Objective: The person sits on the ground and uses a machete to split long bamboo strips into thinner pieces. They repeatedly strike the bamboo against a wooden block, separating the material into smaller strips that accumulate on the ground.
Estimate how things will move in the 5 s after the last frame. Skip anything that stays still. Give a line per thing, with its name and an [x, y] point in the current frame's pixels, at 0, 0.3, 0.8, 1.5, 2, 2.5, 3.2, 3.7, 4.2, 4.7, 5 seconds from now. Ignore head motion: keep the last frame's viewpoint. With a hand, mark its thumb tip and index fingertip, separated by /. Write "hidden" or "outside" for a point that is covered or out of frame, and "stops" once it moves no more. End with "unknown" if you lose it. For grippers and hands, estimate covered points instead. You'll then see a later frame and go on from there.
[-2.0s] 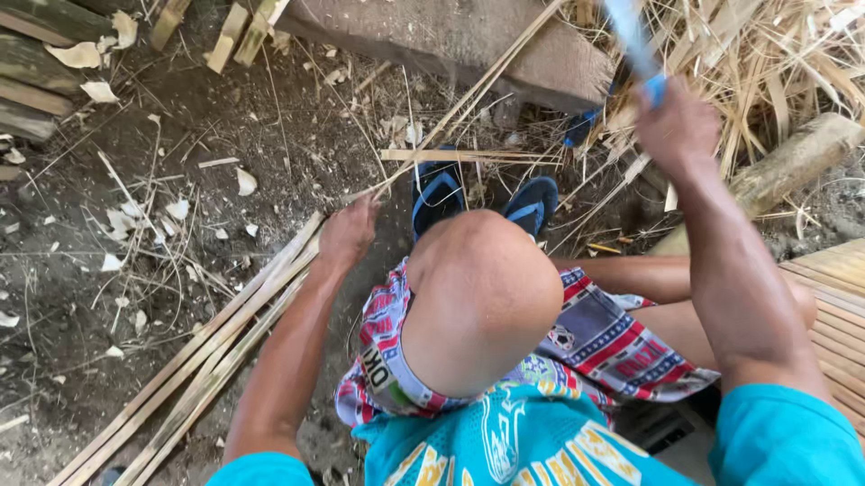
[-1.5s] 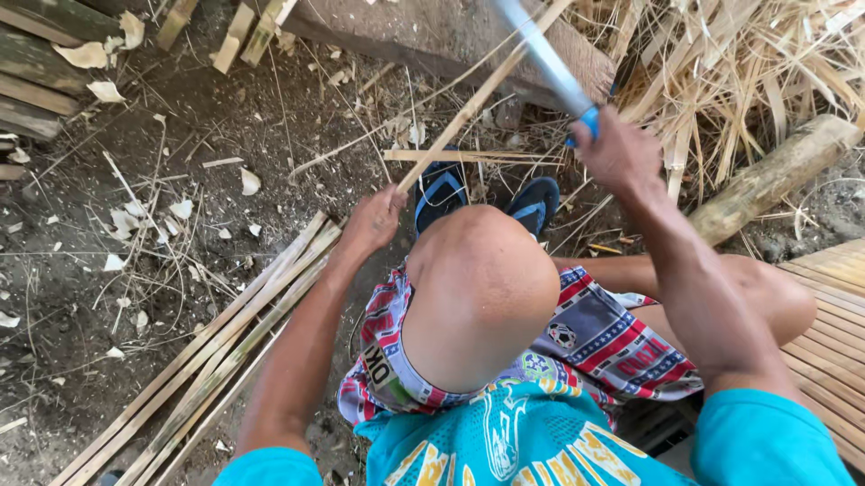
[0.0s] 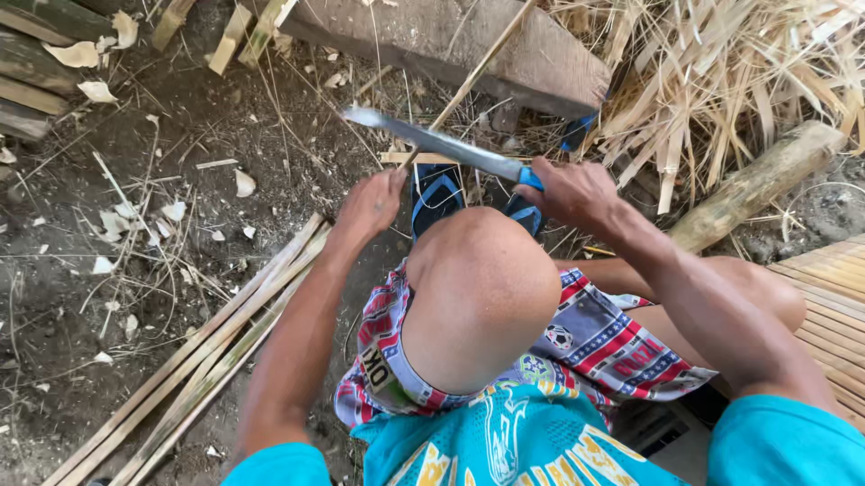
machete with blue handle: [453, 149] [592, 56] [488, 97] [570, 59] [611, 48] [534, 68] [577, 58] [561, 58] [605, 54] [538, 69] [461, 112]
long pale bamboo strip: [399, 173] [370, 208] [397, 188] [380, 204] [363, 217] [361, 207] [354, 220] [348, 226] [345, 239] [314, 268] [211, 364]
left hand: [397, 168]/[397, 178] [390, 201]/[373, 197] [447, 121]/[445, 147] [409, 184]/[405, 205] [382, 205]/[379, 223] [391, 189]/[382, 192] [395, 194]/[384, 178] [392, 192]/[384, 190] [380, 207]/[369, 191] [427, 151]/[424, 120] [349, 245]/[340, 232]
right hand: [528, 191]/[552, 179] [607, 112]/[628, 120] [537, 164]/[561, 160] [582, 105]/[603, 117] [611, 116]/[613, 111] [570, 138]/[583, 137] [598, 125]/[618, 138] [574, 130]/[598, 135] [617, 103]/[631, 127] [553, 131]/[568, 143] [512, 192]/[529, 193]

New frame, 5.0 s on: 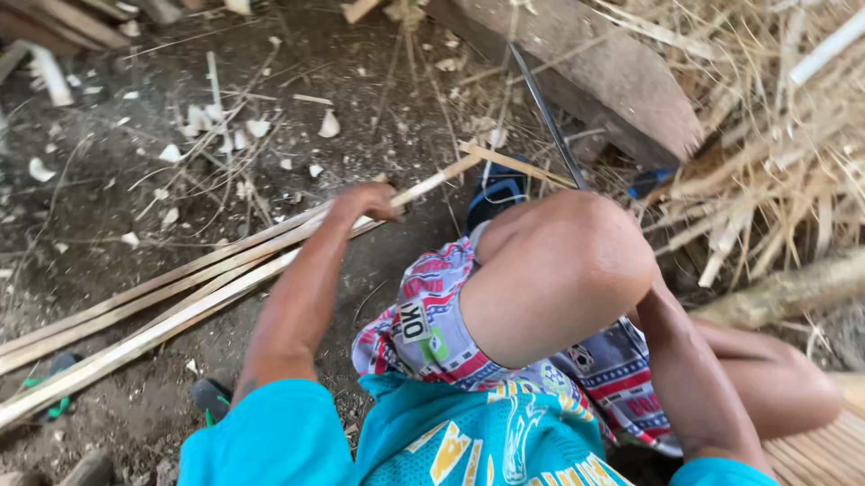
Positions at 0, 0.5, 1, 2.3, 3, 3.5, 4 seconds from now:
machete with blue handle: [554, 132] [532, 116] [550, 102] [559, 62] [609, 64] [679, 124] [619, 125]
long pale bamboo strip: [236, 288] [201, 261] stops
long bamboo strip with green back: outside outside outside outside outside [585, 2] [605, 113]
left hand: [400, 222]/[394, 209] [409, 195]/[401, 185] [444, 104]/[446, 89] [454, 26]/outside outside [536, 42]/[527, 42] [522, 159]/[521, 171]
right hand: [578, 218]/[590, 225] [556, 201]/[569, 208] [563, 178]/[570, 183] [572, 129]/[576, 153] [609, 151]/[599, 177] [636, 188]/[630, 201] [630, 199]/[644, 206]

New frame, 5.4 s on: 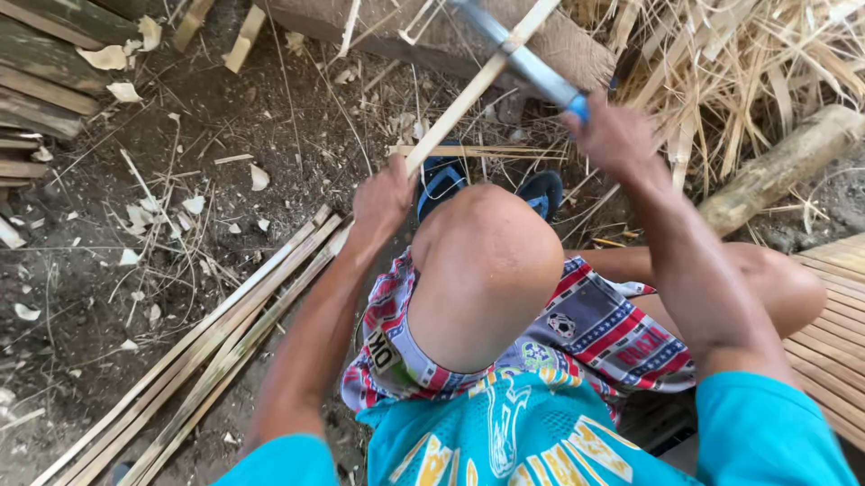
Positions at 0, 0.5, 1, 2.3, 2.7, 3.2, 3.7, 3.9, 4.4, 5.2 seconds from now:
machete with blue handle: [530, 65] [517, 75] [529, 60] [554, 43] [648, 38] [589, 55] [500, 83] [555, 62] [507, 77] [576, 55]
long bamboo strip with green back: [453, 115] [436, 136] [417, 154] [360, 192] [354, 218] [347, 215] [363, 205] [365, 221] [364, 215] [350, 225]
left hand: [425, 173]/[404, 163] [414, 173]/[389, 159] [420, 177]/[395, 159] [396, 197]/[374, 185] [380, 215]/[362, 196] [400, 193]/[384, 173] [415, 166]/[401, 171] [415, 184]/[393, 166] [407, 191]/[389, 176] [381, 211]/[364, 201]
right hand: [563, 115]/[591, 118] [547, 131]/[572, 135] [558, 120]/[584, 124] [576, 99]/[599, 108] [652, 75]/[672, 94] [606, 103]/[628, 116] [573, 153]/[584, 147] [582, 108]/[599, 113] [537, 126]/[563, 127] [595, 101]/[616, 117]

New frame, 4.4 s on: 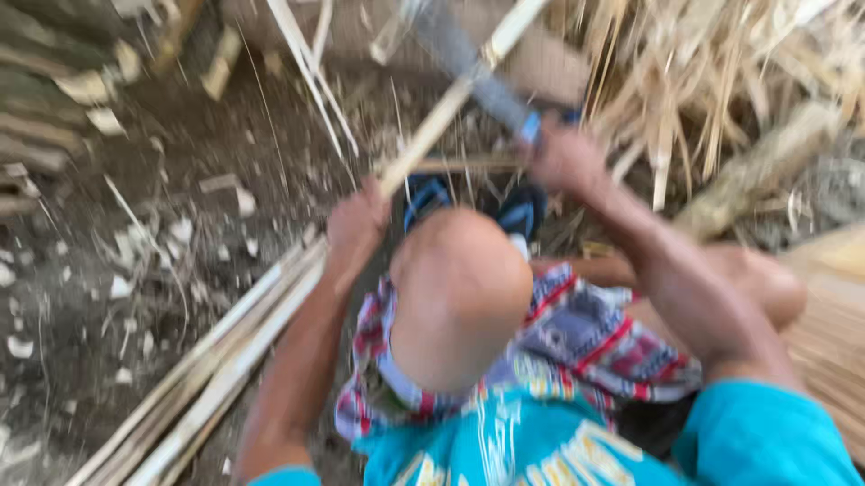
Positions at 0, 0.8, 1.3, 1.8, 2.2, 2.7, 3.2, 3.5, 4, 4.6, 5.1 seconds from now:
machete with blue handle: [484, 84] [551, 59] [557, 58] [553, 64] [490, 69] [422, 149] [421, 155] [434, 145] [463, 132] [601, 51] [476, 103]
long bamboo strip with green back: [351, 227] [339, 237] [363, 201] [365, 209] [375, 207] [361, 219] [370, 205] [362, 220] [349, 224] [347, 241] [376, 199]
left hand: [394, 201]/[375, 187] [369, 222]/[353, 213] [417, 168]/[390, 148] [386, 191]/[385, 184] [397, 176]/[390, 175] [382, 198]/[371, 199] [391, 184]/[390, 193] [380, 195]/[376, 195] [367, 217]/[357, 210] [394, 213]/[377, 190] [405, 180]/[399, 182]
right hand: [516, 131]/[543, 130] [572, 103]/[595, 117] [562, 122]/[580, 128] [560, 120]/[582, 127] [516, 138]/[541, 134] [498, 184]/[520, 175] [492, 194]/[517, 181] [510, 187]/[530, 179] [540, 166]/[564, 160] [606, 103]/[629, 107] [535, 158]/[558, 155]

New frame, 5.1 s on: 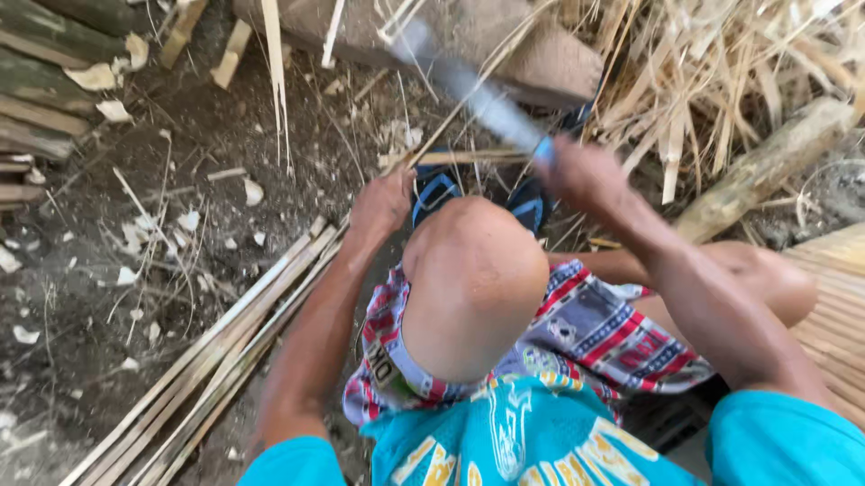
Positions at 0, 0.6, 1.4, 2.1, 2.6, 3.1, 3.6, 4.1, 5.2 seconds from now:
machete with blue handle: [484, 100] [465, 123] [525, 72] [626, 39] [556, 50] [538, 65] [569, 46] [568, 57] [572, 29]
long bamboo strip with green back: [381, 196] [365, 210] [365, 205] [338, 222] [335, 229] [258, 200] [343, 44] [468, 103] [387, 166]
left hand: [410, 176]/[404, 179] [389, 188]/[390, 173] [430, 158]/[425, 117] [367, 203]/[367, 182] [407, 145]/[434, 156] [378, 120]/[360, 100] [352, 74]/[374, 77] [454, 135]/[459, 131] [356, 206]/[353, 213]
right hand: [542, 157]/[565, 155] [530, 178]/[554, 170] [555, 147]/[576, 147] [621, 92]/[639, 108] [566, 87]/[579, 98] [553, 100]/[564, 108] [575, 126]/[571, 144] [582, 140]/[595, 136] [603, 92]/[626, 104]

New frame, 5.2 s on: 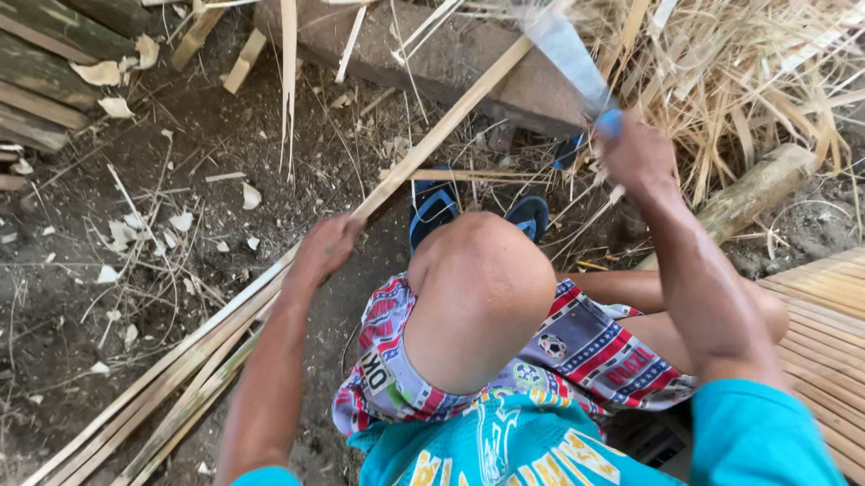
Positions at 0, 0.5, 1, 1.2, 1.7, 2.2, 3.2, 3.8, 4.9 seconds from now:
machete with blue handle: [574, 65] [477, 114] [584, 65] [443, 154] [581, 66] [499, 110] [535, 84] [583, 71] [448, 175]
long bamboo strip with green back: [392, 182] [429, 175] [421, 157] [436, 139] [399, 185] [403, 179] [422, 165] [375, 205] [391, 202]
left hand: [360, 219]/[356, 226] [410, 191]/[406, 184] [407, 196]/[386, 180] [415, 173]/[401, 174] [394, 200]/[387, 197] [399, 201]/[394, 204] [435, 172]/[425, 155] [385, 209]/[379, 199] [409, 183]/[398, 202]
right hand: [602, 125]/[623, 136] [520, 184]/[541, 186] [604, 127]/[622, 141] [519, 194]/[540, 191] [595, 121]/[616, 135] [566, 146]/[584, 157] [571, 146]/[588, 147] [606, 120]/[622, 128] [527, 219]/[543, 212]

